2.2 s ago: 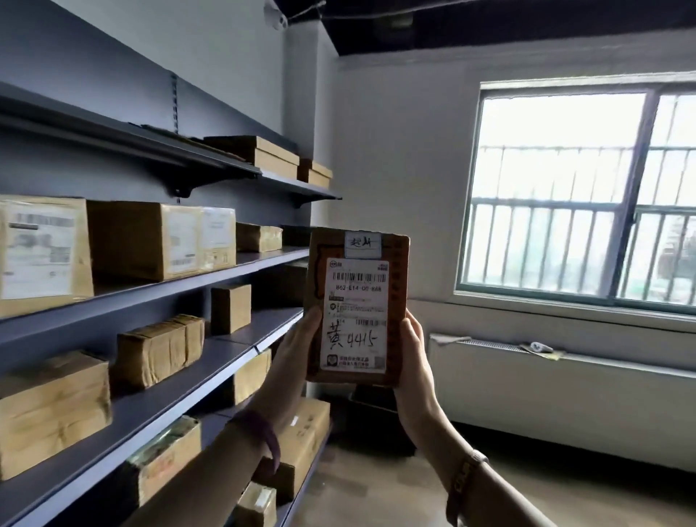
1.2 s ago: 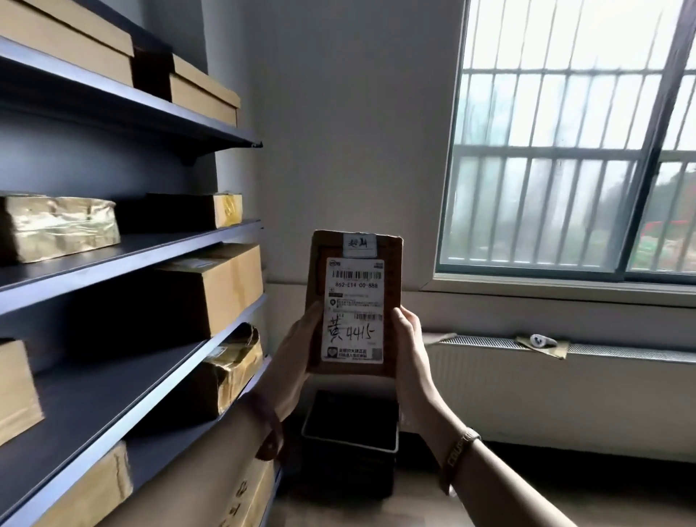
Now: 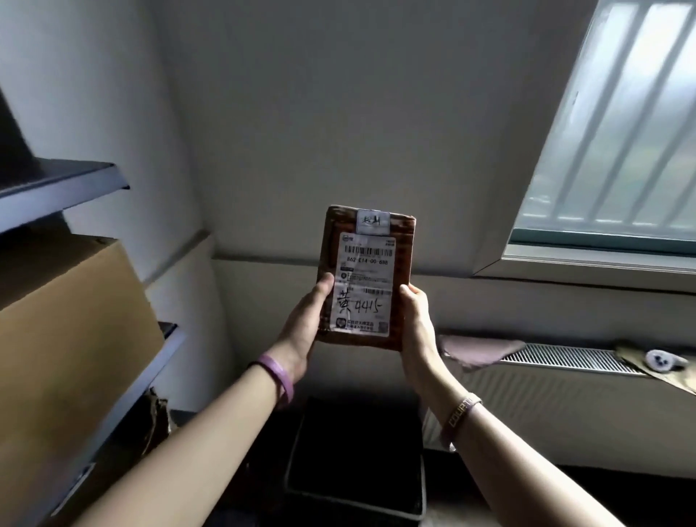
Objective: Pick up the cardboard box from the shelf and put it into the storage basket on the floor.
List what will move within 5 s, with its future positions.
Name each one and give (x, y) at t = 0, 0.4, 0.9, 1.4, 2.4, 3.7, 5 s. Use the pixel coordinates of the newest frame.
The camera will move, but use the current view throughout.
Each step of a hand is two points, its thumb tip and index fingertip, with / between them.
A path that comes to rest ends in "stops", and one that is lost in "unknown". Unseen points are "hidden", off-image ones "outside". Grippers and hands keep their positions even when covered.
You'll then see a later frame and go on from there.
small orange cardboard box: (365, 278) (348, 292) (331, 387) (332, 453) (318, 395) hidden hidden
left hand: (334, 272)/(357, 283) (332, 291)/(341, 296) (316, 382)/(321, 387) (319, 451)/(311, 444) (316, 370)/(316, 373) outside unknown
right hand: (399, 285)/(389, 281) (363, 297)/(362, 298) (341, 385)/(340, 388) (339, 452)/(342, 453) (323, 373)/(328, 374) outside unknown

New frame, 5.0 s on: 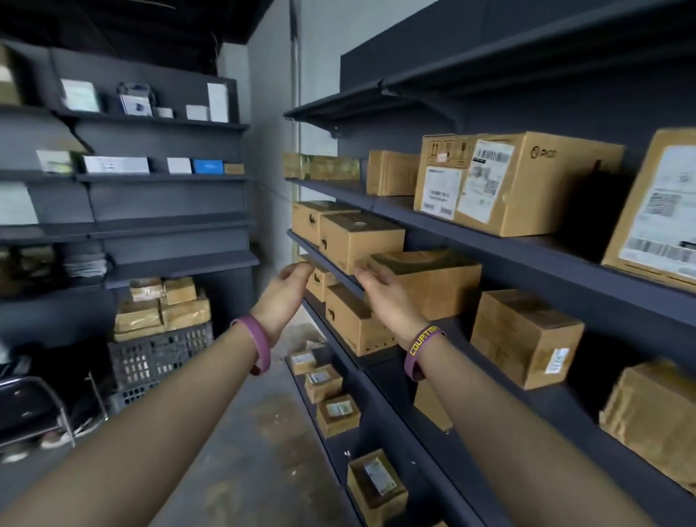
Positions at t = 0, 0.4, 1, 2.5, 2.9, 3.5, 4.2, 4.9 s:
taped cardboard box with green tree print: (322, 167) (322, 167) (322, 167) (311, 171) (306, 175) (301, 168) (293, 155) (291, 164)
left hand: (312, 259)/(312, 264) (290, 221)/(293, 229) (271, 190)/(275, 196) (279, 146)/(292, 161) (270, 153)/(268, 159) (255, 152)/(262, 153) (241, 136)/(249, 139) (239, 149)/(246, 147)
right hand: (355, 267)/(364, 262) (316, 224)/(325, 222) (288, 192)/(302, 193) (275, 161)/(286, 150) (295, 150)/(305, 148) (287, 150)/(296, 156) (282, 161)/(280, 140) (281, 149)/(288, 153)

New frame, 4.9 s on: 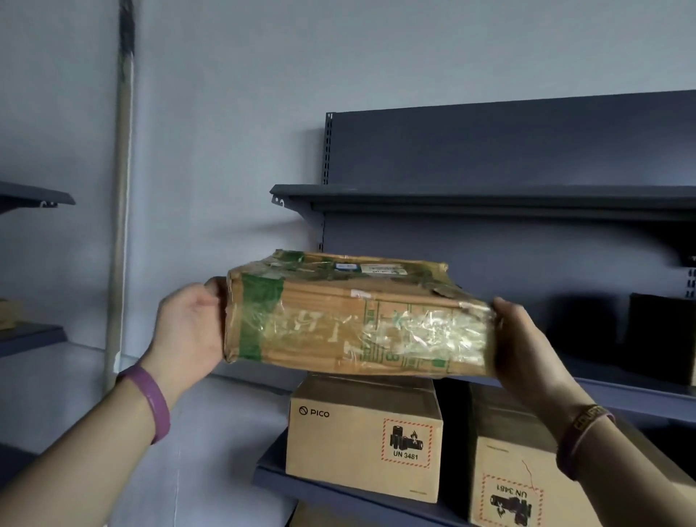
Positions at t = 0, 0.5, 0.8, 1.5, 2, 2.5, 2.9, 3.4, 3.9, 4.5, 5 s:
taped cardboard box with green tree print: (360, 315) (357, 319) (363, 326) (505, 361) outside hidden hidden hidden hidden hidden hidden
left hand: (231, 296)/(249, 283) (237, 351)/(255, 318) (248, 308)/(276, 306) (383, 322)/(405, 336) outside unknown
right hand: (485, 300)/(450, 302) (484, 371)/(461, 315) (475, 323)/(463, 308) (667, 372)/(637, 354) outside unknown

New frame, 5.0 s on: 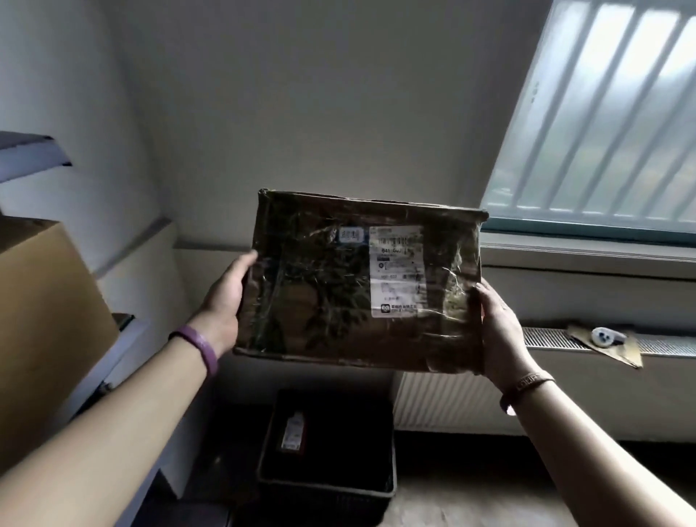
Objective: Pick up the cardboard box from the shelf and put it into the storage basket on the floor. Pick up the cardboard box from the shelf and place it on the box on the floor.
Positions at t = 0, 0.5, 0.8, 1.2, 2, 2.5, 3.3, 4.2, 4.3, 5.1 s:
taped cardboard box with green tree print: (363, 283) (362, 301) (350, 352) (353, 419) (344, 440) (341, 437) (332, 356) hidden hidden hidden
left hand: (260, 252)/(284, 267) (302, 296)/(303, 307) (299, 348)/(298, 362) (310, 413)/(312, 414) (317, 435)/(311, 435) (325, 433)/(320, 422) (324, 282)/(320, 276) (171, 323)/(131, 307) (111, 387)/(47, 376) unknown
right hand: (467, 285)/(454, 274) (417, 310)/(410, 308) (398, 350)/(394, 346) (394, 407)/(394, 403) (362, 439)/(384, 434) (349, 438)/(358, 427) (337, 282)/(348, 279) (177, 314)/(162, 287) (123, 363)/(99, 329) unknown

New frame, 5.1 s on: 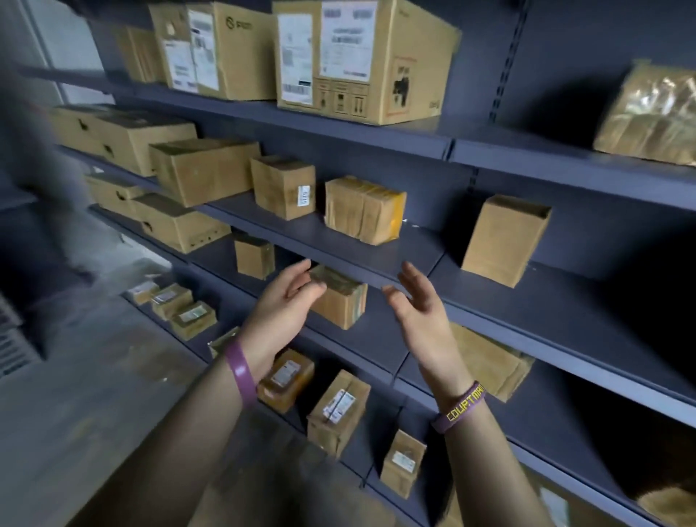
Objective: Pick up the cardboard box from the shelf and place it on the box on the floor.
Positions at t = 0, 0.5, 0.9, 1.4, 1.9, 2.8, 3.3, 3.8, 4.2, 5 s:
PICO cardboard box marked 12: (78, 127) (78, 127) (78, 127) (78, 127) (78, 127) (77, 121) (95, 129) (68, 131) (10, 136) outside
left hand: (321, 281)/(313, 256) (187, 217)/(184, 204) (147, 176)/(145, 168) (70, 156)/(72, 150) (29, 138)/(33, 132) (42, 108)/(46, 107) (62, 100)/(74, 111) (33, 104)/(40, 112) outside outside
right hand: (383, 287)/(400, 259) (225, 216)/(244, 199) (176, 179)/(192, 171) (95, 160)/(112, 152) (46, 138)/(65, 132) (83, 112)/(96, 109) (106, 108)/(108, 115) (77, 113)/(84, 119) (24, 113)/(28, 120) (10, 157)/(4, 129)

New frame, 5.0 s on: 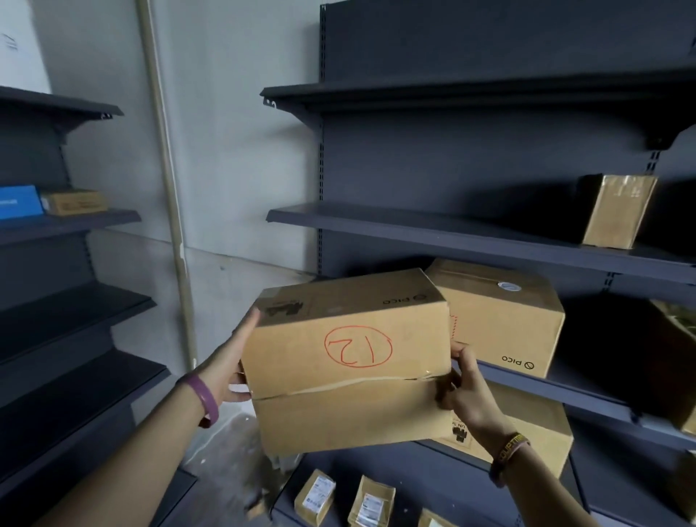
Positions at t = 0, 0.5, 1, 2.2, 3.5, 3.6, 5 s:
PICO cardboard box marked 12: (350, 364) (344, 357) (339, 353) (370, 308) (435, 414) (486, 445) hidden
left hand: (256, 309)/(265, 339) (257, 409)/(258, 360) (261, 417)/(261, 368) (268, 321)/(293, 332) (380, 378)/(384, 382) (427, 399)/(430, 402) unknown
right hand: (448, 405)/(432, 350) (425, 378)/(430, 349) (415, 402)/(425, 334) (476, 347)/(462, 345) (513, 437)/(492, 429) (581, 482)/(555, 468) unknown

